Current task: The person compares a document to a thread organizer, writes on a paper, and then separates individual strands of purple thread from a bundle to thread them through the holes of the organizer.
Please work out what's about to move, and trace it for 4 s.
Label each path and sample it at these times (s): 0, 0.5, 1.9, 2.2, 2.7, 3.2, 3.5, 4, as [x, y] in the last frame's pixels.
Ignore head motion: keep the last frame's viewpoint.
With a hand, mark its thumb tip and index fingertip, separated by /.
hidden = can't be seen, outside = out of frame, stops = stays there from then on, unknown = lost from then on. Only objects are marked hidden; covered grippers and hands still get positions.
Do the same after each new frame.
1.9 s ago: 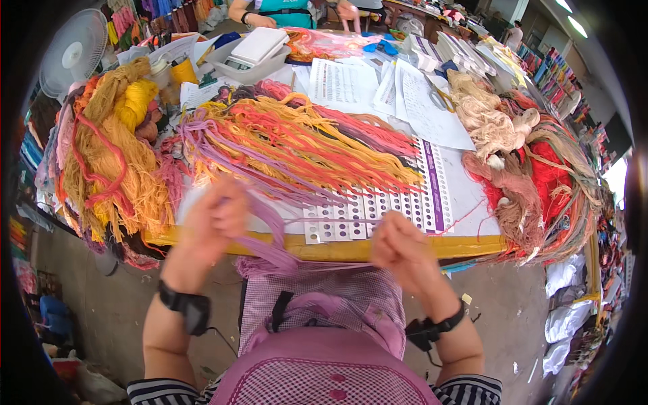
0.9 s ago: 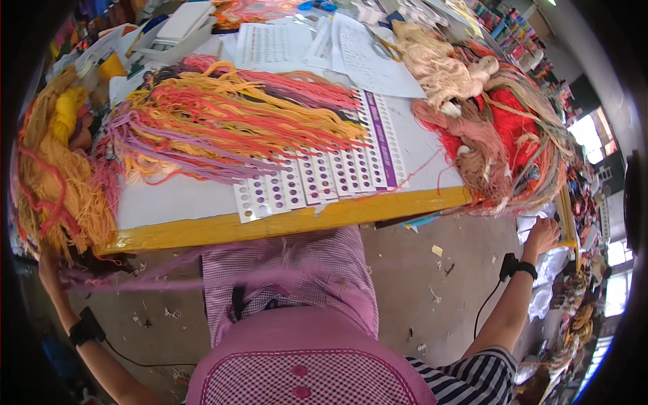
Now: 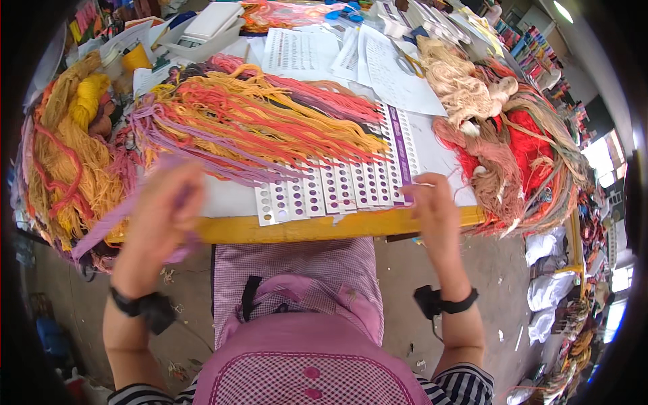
purple thread bundle: [137, 202] [260, 179] [116, 178] [112, 191] [305, 221] [296, 222] [271, 200] [269, 200]
purple thread strand: [420, 192] [340, 181] [220, 141] [219, 140] hidden hidden hidden hidden
left hand: [186, 170]/[186, 191] [321, 172]/[322, 187] [100, 103]/[105, 107] [84, 137]/[97, 133] [286, 170]/[335, 188] [293, 180]/[318, 193] [293, 201]/[301, 208] [289, 185]/[304, 187]
right hand: [419, 192]/[415, 184] [335, 183]/[339, 177] [331, 192]/[347, 165] [445, 173]/[448, 173] [327, 219]/[318, 217] [312, 217]/[306, 216] [316, 216]/[309, 212] [317, 209]/[309, 205]

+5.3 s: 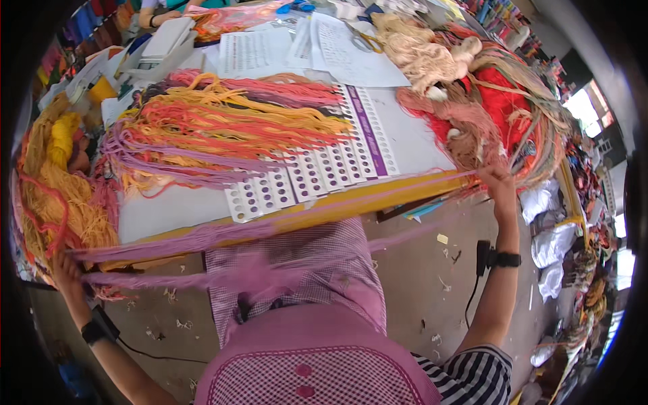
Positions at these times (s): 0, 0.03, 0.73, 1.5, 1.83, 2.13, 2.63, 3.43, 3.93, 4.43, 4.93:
purple thread bundle: [162, 258] [162, 266] [212, 213] [262, 173] [257, 183] [273, 165] [150, 184] [246, 199] [246, 203] [246, 198] [237, 198]
purple thread strand: [420, 184] [425, 184] [379, 163] [324, 160] [325, 163] [323, 164] [236, 149] hidden hidden hidden hidden
left hand: [56, 256]/[58, 253] [53, 262]/[55, 256] [244, 158]/[254, 167] [308, 157]/[310, 164] [282, 156]/[286, 160] [317, 167]/[316, 176] [142, 126]/[131, 140] [231, 148]/[277, 161] [250, 175]/[267, 185] [259, 174]/[271, 170] [249, 165]/[267, 173]
right hand: [478, 174]/[474, 175] [484, 172]/[480, 173] [364, 153]/[360, 152] [319, 170]/[320, 161] [316, 171]/[321, 159] [311, 177]/[325, 143] [310, 176]/[324, 151] [273, 200]/[267, 198] [281, 202]/[275, 195] [285, 198]/[281, 189] [282, 194]/[275, 191]

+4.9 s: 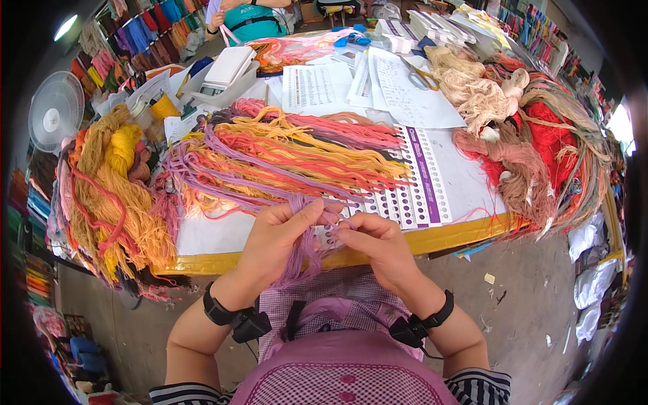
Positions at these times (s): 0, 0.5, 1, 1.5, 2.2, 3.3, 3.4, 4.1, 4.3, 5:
purple thread bundle: [302, 233] [304, 235] [303, 242] [237, 252] [154, 297] [326, 211] [326, 211] [355, 205] [320, 210] [304, 204]
purple thread strand: hidden hidden hidden [401, 266] [530, 253] [407, 204] [407, 204] [397, 203] [375, 208] [356, 201]
left hand: [316, 205]/[332, 214] [324, 213]/[337, 213] [320, 215]/[327, 226] [141, 218]/[137, 230] [105, 255]/[113, 257] [380, 191]/[381, 200] [382, 191]/[383, 200] [387, 202]/[388, 207] [363, 198]/[353, 203] [330, 186]/[331, 176]
right hand: [344, 234]/[338, 230] [348, 235]/[340, 234] [344, 242]/[328, 245] [463, 225]/[462, 235] [553, 212]/[548, 216] [394, 207]/[395, 198] [394, 207]/[395, 198] [385, 213]/[397, 190] stops

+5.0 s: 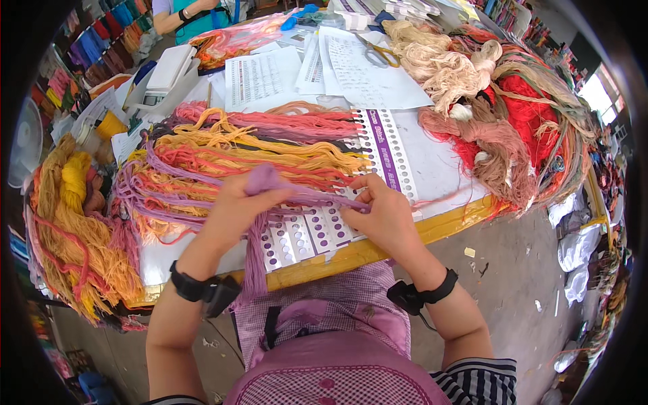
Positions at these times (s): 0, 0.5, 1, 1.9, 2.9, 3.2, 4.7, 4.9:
purple thread bundle: [257, 218] [165, 224] [164, 247] [280, 261] [297, 258] [294, 260] [150, 322] [141, 295]
purple thread strand: [319, 198] [249, 191] [240, 197] hidden hidden hidden hidden hidden
purple thread strand: hidden hidden hidden hidden hidden hidden [486, 289] [481, 209]
left hand: [283, 194]/[283, 181] [136, 162]/[134, 177] [122, 168]/[132, 163] [270, 215]/[304, 226] [289, 243]/[316, 222] [287, 241]/[315, 221] [76, 290]/[81, 283] [107, 245]/[114, 248]
right hand: [348, 212]/[360, 190] [348, 212]/[360, 191] [490, 161]/[495, 153] [325, 255]/[320, 252] [313, 247]/[306, 241] [310, 254]/[300, 247] [542, 201]/[540, 204] [479, 187]/[475, 187]

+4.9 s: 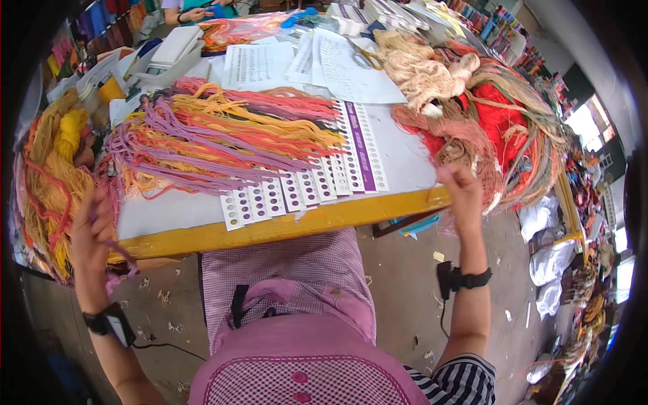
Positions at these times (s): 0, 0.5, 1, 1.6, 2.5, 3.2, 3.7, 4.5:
purple thread bundle: [113, 248] [280, 204] [297, 189] [284, 202] [156, 195] [264, 210] [268, 206] [285, 206]
purple thread strand: [446, 192] [342, 162] [340, 164] [348, 165] [257, 155] hidden hidden hidden
left hand: [90, 192]/[97, 196] [318, 155]/[323, 165] [325, 162]/[329, 174] [323, 161]/[325, 167] [158, 129]/[148, 145] [254, 155]/[291, 174] [279, 174]/[291, 191] [283, 170]/[308, 188]
right hand: [444, 172]/[441, 172] [343, 165]/[344, 164] [339, 167]/[343, 163] [346, 170]/[344, 164] [333, 178]/[346, 158] [280, 204]/[273, 205] [302, 203]/[295, 203] [298, 209]/[293, 205]

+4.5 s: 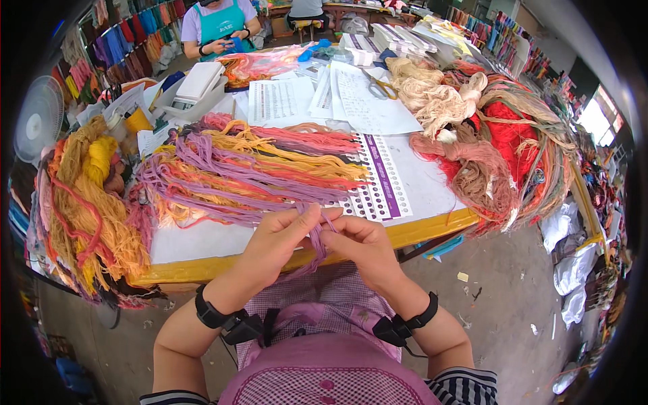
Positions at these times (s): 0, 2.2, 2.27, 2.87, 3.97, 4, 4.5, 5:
purple thread bundle: [315, 238] hidden hidden [320, 177] [290, 160] [306, 170] [309, 191] [322, 215]
purple thread strand: hidden [468, 311] [486, 297] [372, 186] [373, 192] [375, 192] [382, 196] [369, 196]
right hand: [327, 240]/[321, 237] [533, 262]/[533, 264] [531, 255]/[531, 258] [376, 192]/[377, 193] [372, 195]/[374, 194] [373, 195]/[375, 194] [375, 204]/[377, 196] [364, 208]/[373, 191]

